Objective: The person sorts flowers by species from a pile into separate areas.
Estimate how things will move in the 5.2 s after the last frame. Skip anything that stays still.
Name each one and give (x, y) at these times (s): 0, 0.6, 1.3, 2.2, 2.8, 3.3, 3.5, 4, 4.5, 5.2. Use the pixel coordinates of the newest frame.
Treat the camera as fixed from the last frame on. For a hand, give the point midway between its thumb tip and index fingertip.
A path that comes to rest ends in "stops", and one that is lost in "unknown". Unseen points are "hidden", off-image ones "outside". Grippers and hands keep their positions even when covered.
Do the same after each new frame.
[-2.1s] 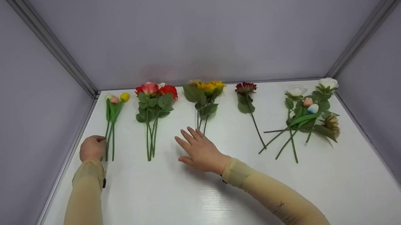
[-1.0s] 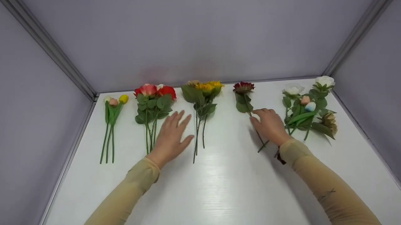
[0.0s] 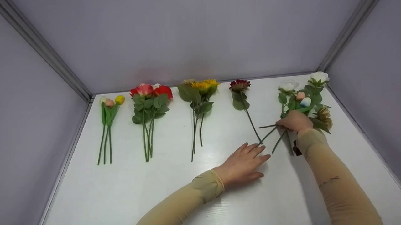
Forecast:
blue and white tulip: (301, 110) (295, 108) (238, 105) (215, 106) (217, 106) (203, 109) (177, 107) (95, 115) (104, 117) (105, 117)
left hand: (265, 163) (264, 158) (231, 139) (216, 144) (215, 143) (200, 141) (174, 139) (96, 141) (100, 142) (100, 139)
right hand: (279, 125) (284, 120) (235, 118) (214, 119) (215, 119) (203, 122) (190, 130) (157, 152) (156, 156) (169, 147)

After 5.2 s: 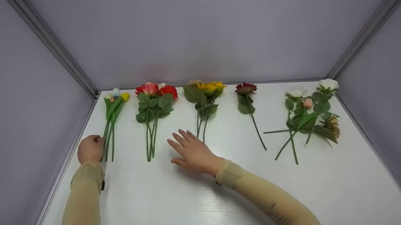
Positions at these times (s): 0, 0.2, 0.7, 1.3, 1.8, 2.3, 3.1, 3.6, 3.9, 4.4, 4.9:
dark red flower: (247, 104) (247, 104) (247, 104) (247, 105) (247, 105) (250, 102) (226, 98) (227, 100) (230, 100) (220, 110) (220, 112)
left hand: (104, 135) (109, 125) (195, 127) (256, 171) (257, 168) (245, 153) (226, 145) (224, 147) (222, 145) (209, 144) (210, 144)
right hand: (171, 148) (189, 135) (254, 113) (255, 119) (256, 121) (253, 118) (224, 121) (224, 123) (225, 121) (214, 125) (216, 127)

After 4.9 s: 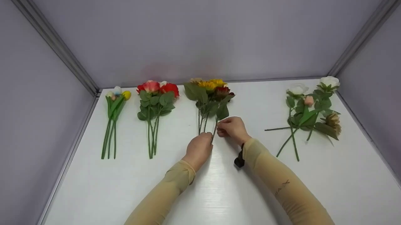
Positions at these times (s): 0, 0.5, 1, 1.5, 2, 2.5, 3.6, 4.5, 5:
peach pink tulip: (304, 117) (304, 117) (304, 117) (304, 117) (306, 117) (307, 114) (227, 103) (222, 106) (183, 100)
left hand: (211, 142) (212, 140) (221, 139) (258, 154) (280, 164) (275, 157) (224, 145) (219, 142) (176, 136)
right hand: (217, 124) (219, 125) (245, 114) (288, 124) (292, 129) (294, 123) (224, 120) (219, 121) (201, 125)

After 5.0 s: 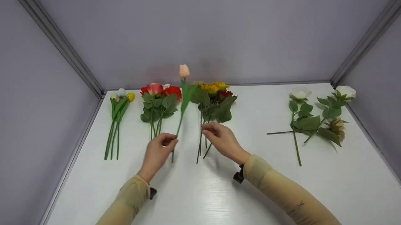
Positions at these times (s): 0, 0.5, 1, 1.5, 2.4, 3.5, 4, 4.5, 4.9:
peach pink tulip: (185, 103) (112, 107) (111, 113) stops
white rose with leafy stem: (333, 109) (333, 109) (333, 109) (333, 109) (333, 109) (332, 108) (327, 108) (320, 92) (270, 89)
left hand: (178, 138) (107, 136) (104, 140) (105, 139) (180, 123) (266, 179) (264, 178) (256, 163) (240, 146)
right hand: (202, 128) (177, 142) (175, 146) (174, 150) (246, 111) (323, 122) (315, 124) (304, 110) (262, 115)

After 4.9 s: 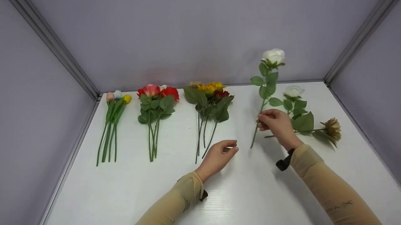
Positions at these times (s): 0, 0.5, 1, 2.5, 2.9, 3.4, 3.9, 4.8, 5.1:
white rose with leafy stem: (268, 88) (234, 92) (235, 96) (160, 107) stops
beige sunflower: (314, 129) (314, 129) (314, 129) (314, 129) (314, 129) (314, 129) (314, 129) (330, 130) (328, 129)
left hand: (238, 144) (231, 148) (233, 154) (161, 140) (162, 140) (162, 141) (180, 129) (247, 162) (253, 167)
right hand: (259, 114) (231, 123) (233, 116) (183, 135) (183, 138) unknown

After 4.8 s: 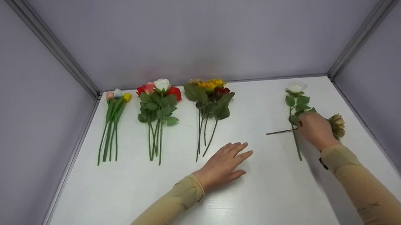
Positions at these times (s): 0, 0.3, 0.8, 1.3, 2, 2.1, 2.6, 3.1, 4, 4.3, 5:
beige sunflower: (333, 127) (331, 126) (322, 114) (258, 107) (239, 106) (239, 107) (229, 108) (216, 108) (217, 112) stops
left hand: (249, 160) (255, 165) (249, 155) (240, 144) (232, 144) (231, 145) (226, 145) (215, 143) (209, 151) (223, 151) (258, 153)
right hand: (303, 125) (303, 128) (298, 120) (251, 117) (237, 117) (235, 118) (227, 121) (214, 119) (218, 119) (240, 112) (287, 105)

